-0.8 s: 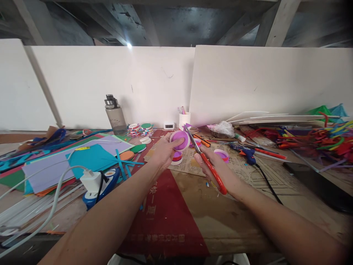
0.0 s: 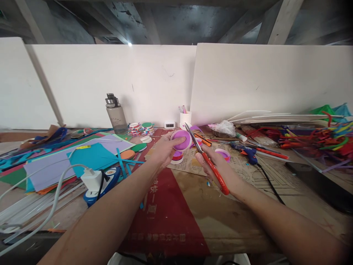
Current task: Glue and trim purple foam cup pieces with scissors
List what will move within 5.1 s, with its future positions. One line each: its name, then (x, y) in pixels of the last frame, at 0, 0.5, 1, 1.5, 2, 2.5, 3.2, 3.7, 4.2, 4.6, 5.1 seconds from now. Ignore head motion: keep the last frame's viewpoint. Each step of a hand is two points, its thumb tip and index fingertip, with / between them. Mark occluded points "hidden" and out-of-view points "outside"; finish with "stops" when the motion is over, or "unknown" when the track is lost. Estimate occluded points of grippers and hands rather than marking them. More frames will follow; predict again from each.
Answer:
red-handled scissors: (208, 158) (209, 157) (208, 160) (208, 160) (208, 158) (208, 158) (208, 159) (208, 159) (208, 159) (205, 162) (200, 157)
white-rimmed purple cup piece: (181, 140) (178, 139) (179, 142) (179, 142) (181, 141) (181, 141) (180, 140) (180, 141) (180, 141) (177, 145) (171, 142)
left hand: (189, 138)/(186, 135) (182, 134)/(182, 132) (186, 138)/(184, 137) (188, 139)/(185, 138) (186, 137)/(184, 135) (187, 137)/(183, 135) (185, 136)/(183, 135) (186, 138)/(184, 136) (187, 138)/(184, 135) (182, 142)/(179, 138) (174, 139)/(170, 136)

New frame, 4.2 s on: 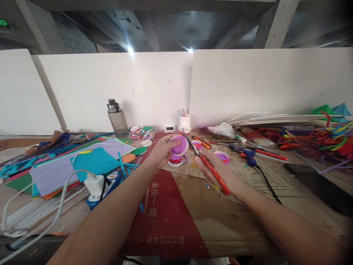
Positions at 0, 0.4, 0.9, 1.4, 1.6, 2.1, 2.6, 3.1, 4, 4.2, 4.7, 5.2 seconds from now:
red-handled scissors: (206, 163) (205, 165) (199, 159) (206, 168) stops
white-rimmed purple cup piece: (179, 145) (177, 148) (171, 146) (171, 147) (170, 146) (173, 145) (176, 152) (175, 156) (178, 160) stops
red-rimmed purple cup piece: (222, 157) (222, 157) (222, 157) (222, 157) (222, 157) (222, 157) (220, 156) (219, 155) (193, 150) (187, 153) (167, 139) (166, 141)
purple foam ring offcut: hidden (185, 155) (185, 155) (186, 155) (194, 145) (174, 207) (175, 211) (175, 211) (175, 211) (175, 211) outside hidden
left hand: (186, 142)/(183, 139) (181, 145)/(178, 141) (174, 142)/(170, 140) (173, 142)/(170, 140) (172, 142)/(168, 140) (176, 140)/(173, 139) (181, 145)/(175, 143) (178, 148)/(174, 144) (187, 142)/(188, 146) (187, 146)/(184, 147) (166, 138)/(162, 139) (166, 138)/(162, 139)
right hand: (191, 161)/(198, 165) (200, 161)/(203, 161) (198, 165)/(200, 159) (189, 156)/(188, 159) (201, 146)/(198, 154) (184, 197)/(191, 206) (204, 156)/(204, 163) (217, 155)/(220, 150) (197, 157)/(194, 160) (192, 160)/(188, 154) (154, 239)/(142, 224) (208, 170)/(207, 163)

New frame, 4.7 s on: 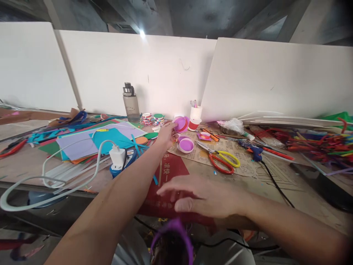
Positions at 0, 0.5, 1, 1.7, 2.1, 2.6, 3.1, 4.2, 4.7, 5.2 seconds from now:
red-handled scissors: (215, 156) (213, 156) (215, 140) (211, 145) stops
red-rimmed purple cup piece: (181, 124) (179, 127) (185, 126) (191, 128) stops
left hand: (179, 124)/(175, 125) (179, 124)/(175, 125) (187, 123)/(182, 122) (195, 125)/(189, 124) (196, 125)/(191, 124) (197, 125)/(192, 123) (199, 126)/(193, 122) (201, 127)/(194, 124) stops
right hand: (173, 199)/(160, 189) (214, 159)/(214, 153) (208, 145)/(206, 131) (201, 143)/(202, 146) (200, 143)/(203, 147) (201, 143)/(205, 148) (201, 143)/(204, 147) (201, 144)/(206, 149) (201, 144)/(203, 148) (201, 144)/(201, 147)

